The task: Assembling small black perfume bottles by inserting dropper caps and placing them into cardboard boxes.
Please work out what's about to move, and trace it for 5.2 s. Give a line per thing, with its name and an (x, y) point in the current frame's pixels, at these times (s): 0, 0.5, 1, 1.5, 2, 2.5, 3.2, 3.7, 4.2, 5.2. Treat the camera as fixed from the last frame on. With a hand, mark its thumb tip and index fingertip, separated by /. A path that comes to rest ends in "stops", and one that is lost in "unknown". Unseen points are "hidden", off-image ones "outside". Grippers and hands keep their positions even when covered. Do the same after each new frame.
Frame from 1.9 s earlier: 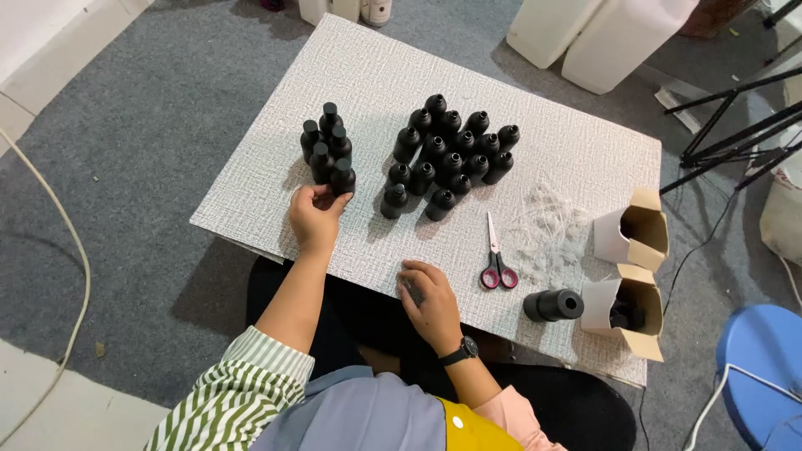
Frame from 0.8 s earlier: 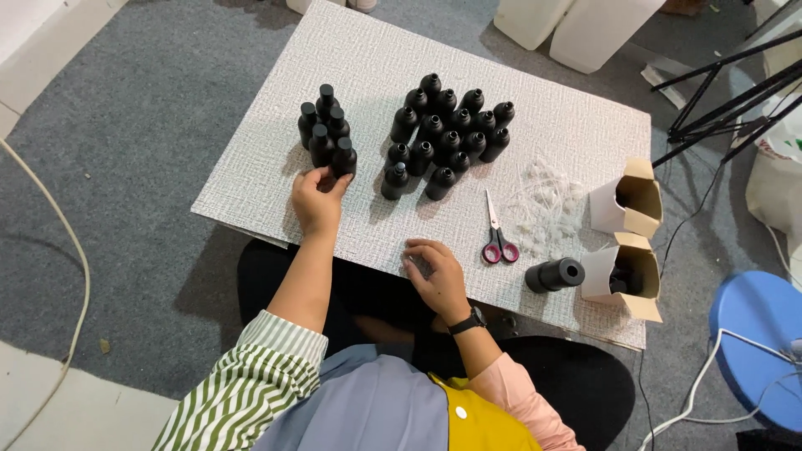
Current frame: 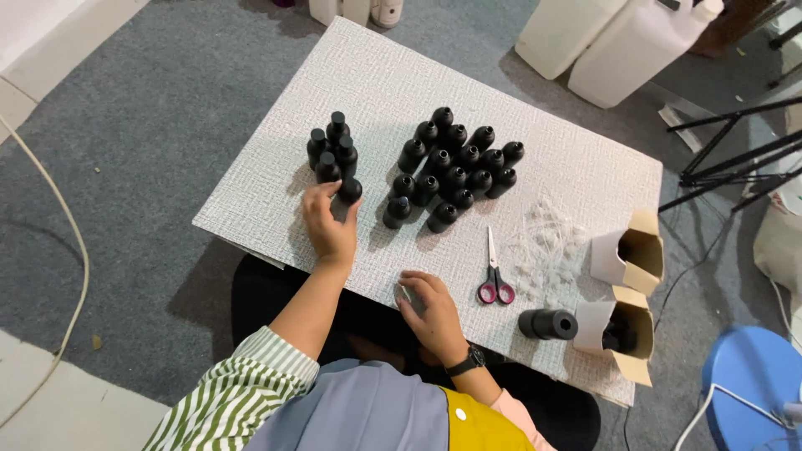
black bottle with black cap: (350, 190) (303, 181) (305, 172) (313, 177) stops
clear spray pump with dip tube: hidden hidden hidden hidden hidden (549, 229) (578, 207) (596, 208) (615, 211) (573, 255)
left hand: (363, 200)/(341, 183) (312, 194)/(288, 178) (315, 189)/(288, 172) (319, 230)/(308, 211) (393, 259)/(400, 257) (394, 261)/(400, 260) (410, 255)/(425, 255) (531, 266)/(528, 226) (548, 270)/(546, 233) (513, 223)/(525, 234)
right hand: (397, 300)/(399, 283) (408, 279)/(411, 262) (410, 279)/(413, 263) (529, 253)/(527, 243) (547, 230)/(557, 227) (549, 230)/(556, 231) (579, 216)/(581, 216) (596, 215)/(600, 218) (615, 218)/(617, 220) (588, 268)/(587, 264)

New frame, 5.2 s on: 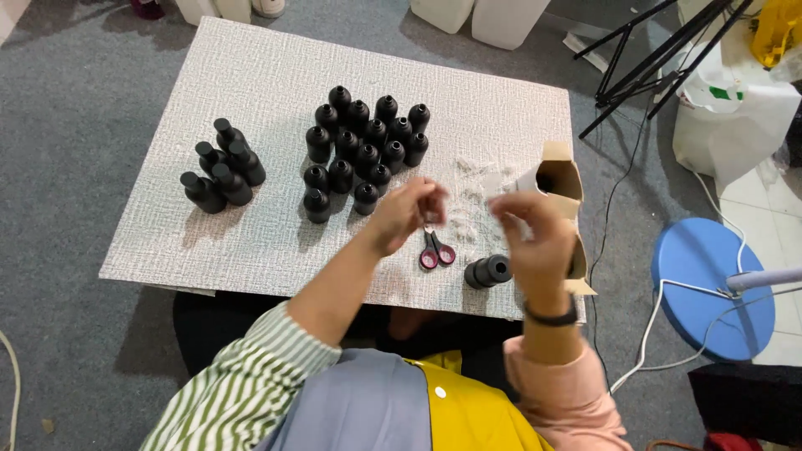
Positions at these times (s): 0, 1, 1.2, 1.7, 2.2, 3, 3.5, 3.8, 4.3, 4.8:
clear spray pump with dip tube: (482, 200) (320, 254) (320, 258) (334, 261) (317, 257) (358, 240) (377, 242) (394, 237) (386, 237) (382, 266)
scissors with black and pink handles: (432, 242) (435, 239) (438, 241) (437, 240) (434, 245) (446, 236) (443, 214) (445, 218) (402, 237) (432, 227)
left hand: (430, 184)/(445, 191) (321, 222)/(343, 238) (318, 226)/(340, 241) (332, 248)/(345, 236) (326, 231)/(333, 234) (354, 232)/(361, 224) (370, 250)/(378, 247) (373, 247)/(381, 238) (391, 238)/(385, 225) (362, 210)/(359, 199)
right hand: (501, 209)/(496, 205) (431, 261)/(441, 251) (434, 261)/(449, 253) (435, 262)/(451, 257) (434, 269)/(442, 267) (410, 253)/(432, 234) (398, 228)/(424, 213) (399, 233)/(428, 219) (377, 244)/(401, 235) (400, 246)/(418, 239)

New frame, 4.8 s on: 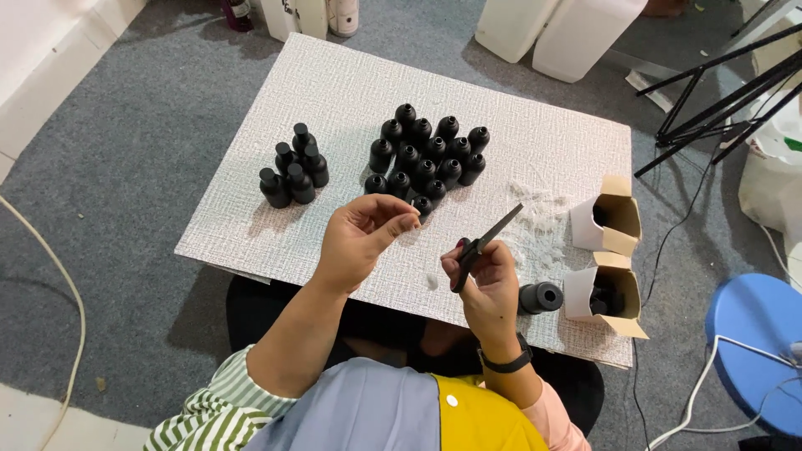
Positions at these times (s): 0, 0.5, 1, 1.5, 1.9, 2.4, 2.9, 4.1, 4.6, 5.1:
clear spray pump with dip tube: (430, 276) (411, 272) (408, 239) (407, 232) (407, 237) (404, 245) (404, 251) (404, 255) (406, 256) (410, 257)
scissors with black and pink handles: (477, 246) (453, 254) (442, 257) (439, 258) (433, 257) (434, 256) (433, 259) (433, 260) (435, 263) (439, 266)
left hand: (417, 220)/(415, 209) (412, 215)/(417, 203) (426, 234)/(426, 215) (429, 238)/(425, 222) (429, 242)/(426, 228) (430, 247)/(427, 233) (428, 251)/(426, 240) (428, 253)/(426, 244) (430, 256)/(430, 248) (432, 258)/(435, 249)
right hand: (446, 259)/(464, 255) (430, 273)/(445, 264) (419, 278)/(437, 268) (418, 282)/(434, 265) (414, 282)/(432, 269) (416, 282)/(436, 271) (416, 282)/(434, 276) (417, 283)/(434, 280) (417, 283)/(436, 285) (421, 284)/(439, 291)

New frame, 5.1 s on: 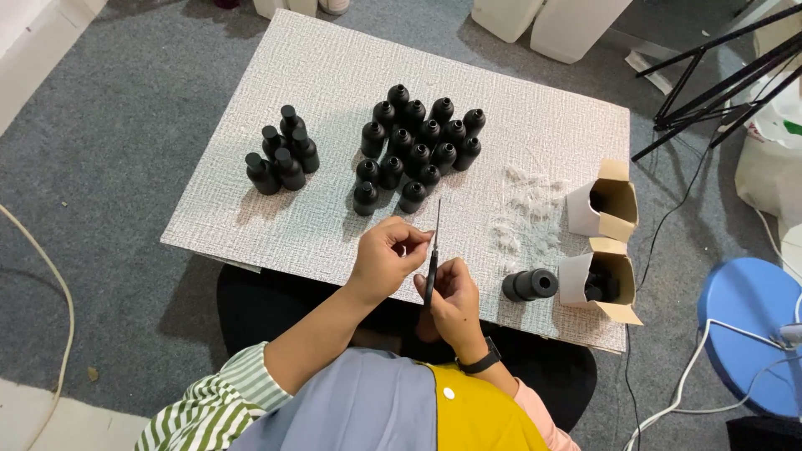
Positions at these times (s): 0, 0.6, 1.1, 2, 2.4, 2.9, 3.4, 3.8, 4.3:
clear spray pump with dip tube: (405, 248) (413, 249) (394, 275) (399, 297) (398, 240) (427, 270) (427, 272) (449, 274) (461, 267)
scissors with black and pink handles: (435, 256) (443, 259) (460, 249) (461, 246) (453, 251) stops
left hand: (428, 248)/(431, 239) (436, 250)/(440, 244) (432, 237)/(435, 224) (388, 212)/(390, 205) (387, 215)/(384, 210) (384, 226)/(380, 223) (376, 213)/(375, 209) (423, 214)/(410, 176) (426, 223)/(414, 193)
right hand: (416, 275)/(434, 282) (425, 277)/(441, 291) (442, 264)/(454, 276) (468, 267)/(479, 267) (455, 255)/(452, 247) (435, 277)/(433, 266) (430, 276)/(433, 271) (450, 271)/(452, 267) (464, 265)/(463, 264)

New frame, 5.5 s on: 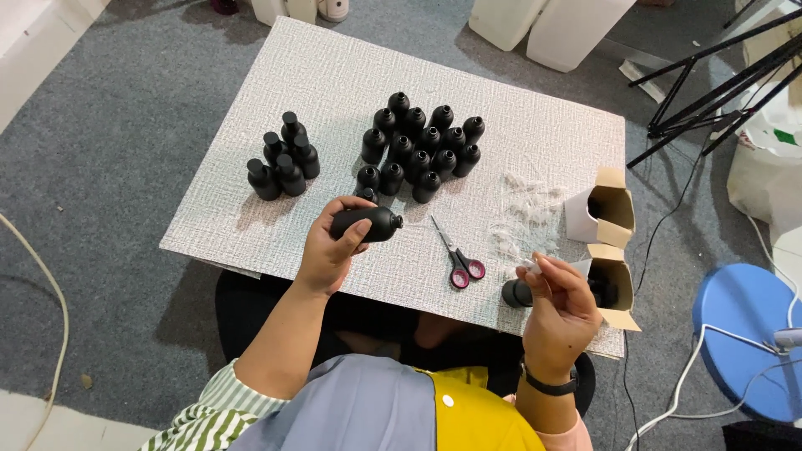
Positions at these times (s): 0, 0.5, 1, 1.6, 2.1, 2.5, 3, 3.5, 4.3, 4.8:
clear spray pump with dip tube: (533, 267) (529, 266) (532, 267) (522, 269) (503, 257) (486, 252) (478, 252) (468, 252) (456, 249) (447, 249)
black bottle without cap: (366, 224) (367, 228) (363, 229) (363, 234) (368, 240) stops
left hand: (366, 225)/(367, 209) (367, 230)/(368, 213) (363, 229)/(365, 215) (364, 233)/(366, 220) (374, 234)/(374, 220) (379, 235)/(379, 219) stops
right hand: (530, 277)/(543, 267) (527, 275)/(536, 264) (531, 276)/(539, 267) (522, 279)/(531, 270) (506, 261)/(507, 255) (492, 256)/(492, 249) (486, 252)/(485, 246) (474, 253)/(472, 248) (466, 250)/(467, 243) (457, 252)/(457, 247)

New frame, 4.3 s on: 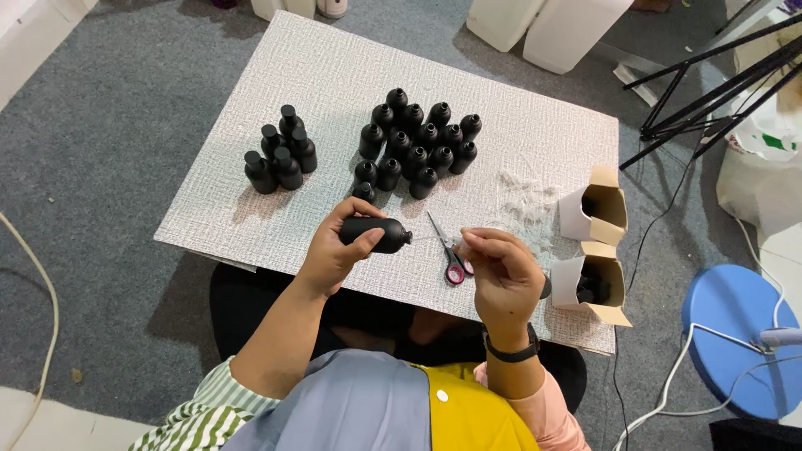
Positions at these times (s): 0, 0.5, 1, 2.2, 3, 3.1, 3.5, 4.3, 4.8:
clear spray pump with dip tube: (459, 243) (450, 243) (442, 245) (425, 247) (431, 245) (431, 242) (430, 237) (438, 208) (432, 215)
black bottle without cap: (375, 234) (375, 236) (376, 238) (381, 240) (391, 241) (392, 241) (397, 240) (419, 233) (419, 242)
left hand: (383, 230)/(379, 216) (382, 231)/(379, 217) (386, 232)/(383, 218) (389, 233)/(388, 223) (396, 226)/(394, 229) (398, 226)/(395, 232) (398, 219)/(394, 233) (395, 229)/(421, 230) (419, 222)/(420, 211)
right hand: (469, 244)/(470, 237) (460, 246)/(460, 241) (447, 248)/(447, 245) (426, 249)/(428, 245) (431, 246)/(432, 236) (432, 244)/(432, 234) (429, 239)/(430, 230) (401, 259)/(448, 194) (406, 265)/(440, 208)

